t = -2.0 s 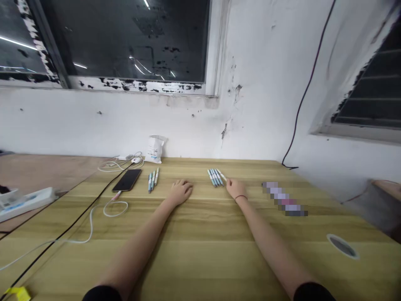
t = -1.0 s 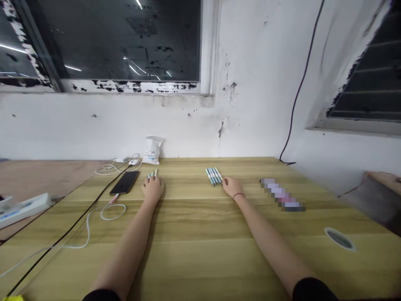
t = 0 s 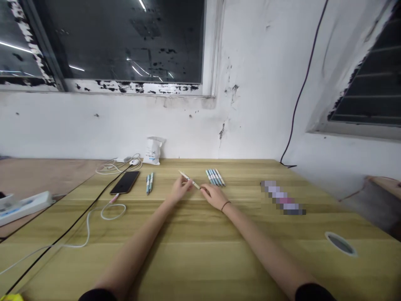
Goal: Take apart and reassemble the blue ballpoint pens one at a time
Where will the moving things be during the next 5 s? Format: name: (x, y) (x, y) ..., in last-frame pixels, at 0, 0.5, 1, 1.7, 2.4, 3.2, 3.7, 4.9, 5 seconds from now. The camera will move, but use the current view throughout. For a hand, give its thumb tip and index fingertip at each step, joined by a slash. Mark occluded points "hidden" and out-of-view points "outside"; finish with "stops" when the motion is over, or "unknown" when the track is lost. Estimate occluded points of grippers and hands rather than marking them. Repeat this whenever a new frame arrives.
white and pale yellow ballpoint pen: (190, 180) (196, 180) (194, 186) (195, 189) (195, 190) (194, 189) (192, 190) (183, 187) (183, 187)
left hand: (192, 179)/(190, 179) (193, 180)/(189, 173) (194, 189)/(198, 187) (196, 193)/(200, 187) (195, 193)/(199, 189) (197, 191)/(198, 189) (198, 193)/(201, 187) (191, 186)/(193, 181) (189, 186)/(193, 181)

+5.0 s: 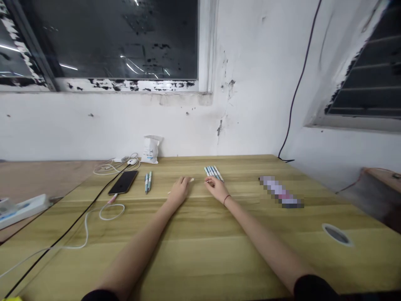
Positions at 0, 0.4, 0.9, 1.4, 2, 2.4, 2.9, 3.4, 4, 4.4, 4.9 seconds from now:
white and pale yellow ballpoint pen: (181, 186) (186, 185) (189, 188) (189, 188) (188, 186) (189, 186) (188, 186) (189, 186) (201, 175) (226, 172) (221, 174)
left hand: (188, 184)/(191, 179) (191, 185)/(194, 181) (195, 188)/(198, 184) (196, 189)/(199, 186) (195, 188)/(199, 184) (195, 188)/(198, 185) (194, 187)/(197, 185) (194, 188)/(197, 184) (189, 181)/(189, 173) (188, 186)/(188, 183) (187, 186)/(188, 183)
right hand: (206, 183)/(204, 182) (206, 183)/(204, 182) (204, 184)/(203, 183) (203, 186)/(201, 185) (203, 185)/(202, 186) (203, 184)/(203, 188) (203, 186)/(200, 182) (203, 187)/(201, 187) (214, 178)/(211, 179) (232, 177)/(231, 179) (225, 180)/(227, 182)

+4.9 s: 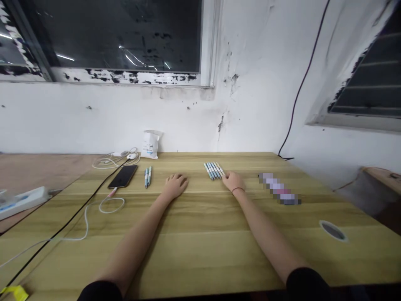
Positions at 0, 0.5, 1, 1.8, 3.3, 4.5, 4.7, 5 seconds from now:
white and teal ballpoint pen: (150, 176) (152, 171) (180, 168) (189, 177) (190, 184) (188, 185) (188, 185) (181, 186)
left hand: (187, 181)/(187, 179) (154, 175)/(151, 175) (181, 168)/(181, 172) (190, 180)/(195, 178) (194, 185)/(195, 184) (195, 186)/(199, 180) stops
right hand: (225, 176)/(227, 178) (225, 174)/(227, 174) (201, 181)/(199, 177) (201, 181)/(199, 185) (200, 183)/(199, 181) (202, 182)/(200, 180) (201, 183)/(199, 182) (204, 179)/(201, 179)

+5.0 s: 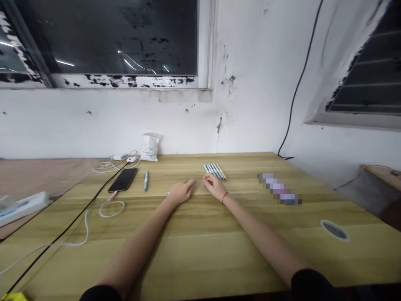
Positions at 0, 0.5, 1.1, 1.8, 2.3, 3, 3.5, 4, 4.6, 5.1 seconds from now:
white and teal ballpoint pen: (181, 188) (181, 188) (188, 186) (188, 184) (189, 185) (189, 184) stops

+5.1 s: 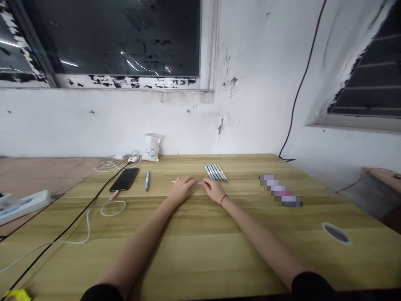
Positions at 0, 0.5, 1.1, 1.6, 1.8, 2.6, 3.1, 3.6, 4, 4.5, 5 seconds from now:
white and teal ballpoint pen: (189, 182) (195, 179) (197, 172) (223, 171) stops
white and blue ballpoint pen: (147, 181) (147, 181) (147, 181) (147, 181) (147, 181) (156, 176) (188, 175) (195, 181) (198, 184) (197, 184) (193, 185)
left hand: (194, 185)/(198, 181) (186, 180)/(187, 179) (188, 179)/(188, 171) (189, 184)/(189, 182) (189, 184)/(189, 183) (157, 179)/(158, 176) (188, 172)/(183, 160) (187, 182)/(187, 181) (192, 186)/(192, 186) (190, 183)/(190, 187) (193, 187)/(196, 184)
right hand: (202, 183)/(201, 186) (207, 180)/(204, 179) (212, 175)/(210, 177) (229, 175)/(229, 180) (227, 177)/(229, 182) (229, 174)/(226, 173) (199, 189)/(197, 184) (206, 183)/(204, 182) (208, 183)/(205, 183) (208, 183)/(206, 184) (204, 183)/(203, 187)

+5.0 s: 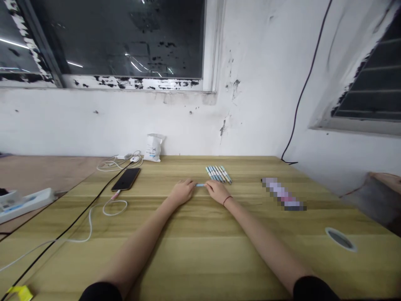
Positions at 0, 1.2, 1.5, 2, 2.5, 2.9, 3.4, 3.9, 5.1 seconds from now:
white and blue ballpoint pen: (195, 186) (192, 188) (192, 188) (192, 188) (188, 187) stops

